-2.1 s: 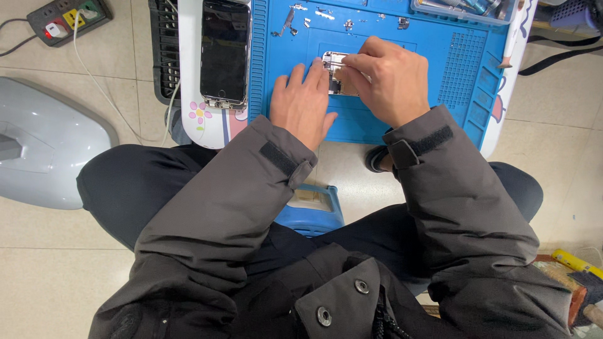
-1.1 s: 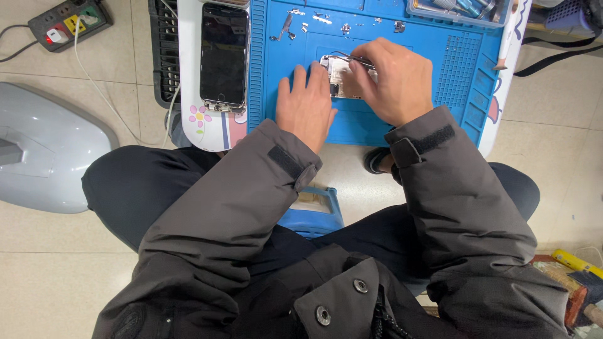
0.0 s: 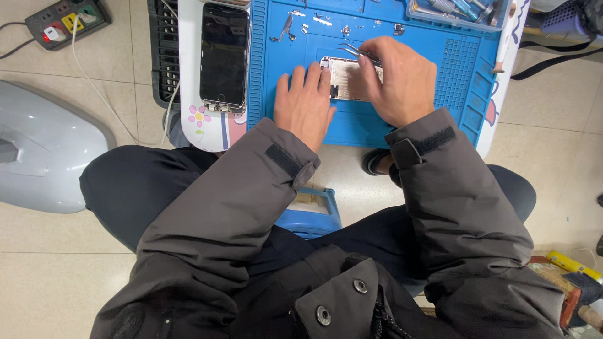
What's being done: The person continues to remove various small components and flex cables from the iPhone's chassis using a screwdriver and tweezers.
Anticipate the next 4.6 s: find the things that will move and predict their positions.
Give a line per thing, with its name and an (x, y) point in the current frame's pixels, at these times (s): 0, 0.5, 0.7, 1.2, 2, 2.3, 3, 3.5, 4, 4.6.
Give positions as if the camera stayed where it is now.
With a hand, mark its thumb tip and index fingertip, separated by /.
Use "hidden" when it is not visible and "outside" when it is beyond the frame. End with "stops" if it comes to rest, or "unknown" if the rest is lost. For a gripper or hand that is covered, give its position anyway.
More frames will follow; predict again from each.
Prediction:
silver iPhone chassis: (355, 80) (355, 80) (355, 80) (355, 77) (346, 121) (343, 120) (341, 115) stops
curved metal tweezers: (367, 56) (378, 59) (377, 57) (391, 64) (388, 80) (388, 80) (400, 70) (393, 77) stops
left hand: (334, 109)/(324, 70) (333, 107)/(323, 79) (334, 108)/(324, 78) (337, 69)/(311, 41) (347, 81)/(359, 75) (352, 76)/(358, 76) (350, 73)/(352, 69) stops
right hand: (365, 56)/(363, 51) (374, 65)/(376, 66) (374, 63)/(379, 59) (383, 67)/(382, 76) (368, 83)/(367, 102) (361, 82)/(362, 96) (390, 69)/(382, 58) (377, 72)/(374, 63) (369, 75)/(372, 66) (368, 77)/(374, 64)

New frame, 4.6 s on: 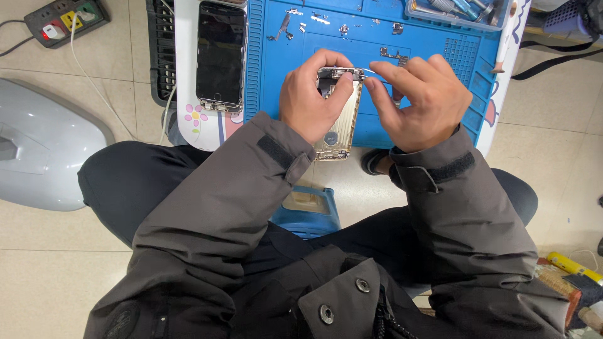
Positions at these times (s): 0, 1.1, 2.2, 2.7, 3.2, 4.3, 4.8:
silver iPhone chassis: (337, 114) (343, 118) (341, 96) (330, 90) stops
curved metal tweezers: (390, 80) (394, 80) (392, 73) (402, 74) (385, 80) stops
left hand: (350, 76)/(349, 70) (353, 75)/(356, 71) (366, 109)/(344, 42) (337, 103)/(335, 39) (340, 101)/(331, 36) stops
right hand: (367, 78)/(373, 65) (368, 78)/(367, 77) (379, 72)/(383, 94) (389, 67)/(386, 66) (371, 76)/(375, 71) stops

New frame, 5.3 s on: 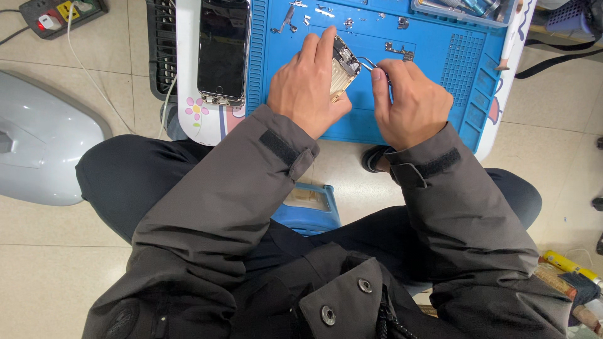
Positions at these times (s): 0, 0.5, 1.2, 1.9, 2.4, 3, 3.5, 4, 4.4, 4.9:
silver iPhone chassis: (333, 83) (332, 82) (310, 78) stops
curved metal tweezers: (384, 74) (383, 75) (413, 48) (394, 90) (358, 115) (353, 117) (354, 116) (356, 118) (356, 118) (350, 118)
left hand: (341, 94)/(331, 30) (341, 94)/(331, 30) (330, 97)/(337, 41) (325, 91)/(346, 49) (328, 94)/(346, 54) (326, 90)/(344, 56) stops
right hand: (379, 70)/(377, 67) (374, 70)/(376, 67) (417, 63)/(404, 56) (380, 101)/(369, 100) (342, 114)/(343, 111) (338, 115)/(339, 112) (339, 113)/(338, 112) (342, 117)/(340, 112) (342, 116)/(340, 112) (336, 119)/(334, 113)

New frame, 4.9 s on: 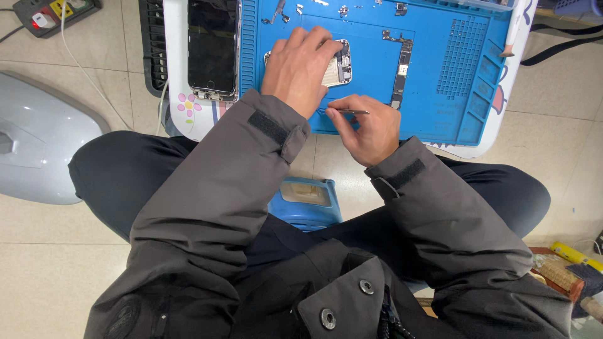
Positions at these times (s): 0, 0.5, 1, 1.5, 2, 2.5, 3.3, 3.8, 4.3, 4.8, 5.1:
curved metal tweezers: (346, 111) (342, 112) (378, 89) (385, 79) stops
left hand: (320, 80)/(338, 45) (322, 82)/(336, 44) (325, 80)/(331, 44) (334, 87)/(344, 50) (334, 83)/(346, 54) (334, 84)/(344, 53) (331, 79)/(343, 60) (329, 84)/(340, 63) (330, 82)/(342, 62) (330, 79)/(343, 67) (329, 74)/(346, 65)
right hand: (331, 112)/(329, 106) (330, 112)/(327, 106) (363, 82)/(359, 83) (370, 73)/(369, 76) stops

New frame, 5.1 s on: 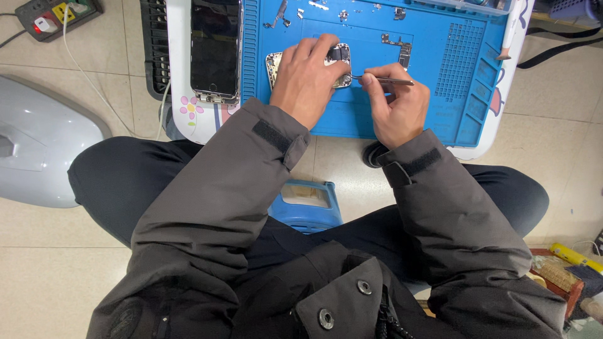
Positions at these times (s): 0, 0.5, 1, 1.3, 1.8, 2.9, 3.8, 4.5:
curved metal tweezers: (383, 80) (382, 80) (383, 80) (386, 80) (396, 76) stops
left hand: (329, 77)/(346, 68) (333, 73)/(344, 69) (328, 74)/(343, 65) (336, 89)/(344, 62) (349, 71)/(350, 73) stops
right hand: (367, 74)/(366, 77) (367, 73)/(367, 76) (369, 74)/(367, 77) (371, 72)/(367, 76) (381, 69)/(376, 74) stops

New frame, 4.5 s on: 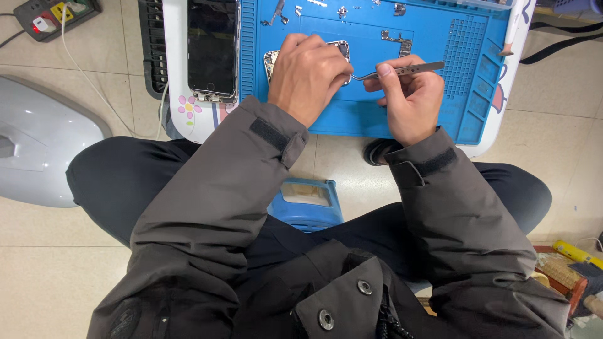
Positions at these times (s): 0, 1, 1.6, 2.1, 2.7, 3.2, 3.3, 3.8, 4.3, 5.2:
curved metal tweezers: (399, 71) (398, 71) (390, 76) stops
left hand: (349, 74)/(348, 75) (348, 75)/(347, 78) (340, 79)/(340, 66) (336, 77)/(338, 66) (334, 80)/(340, 65) (336, 79)/(339, 63) (336, 79)/(339, 63) (334, 76)/(342, 67) stops
right hand: (383, 65)/(374, 75) (382, 65)/(374, 75) (377, 70)/(373, 70) stops

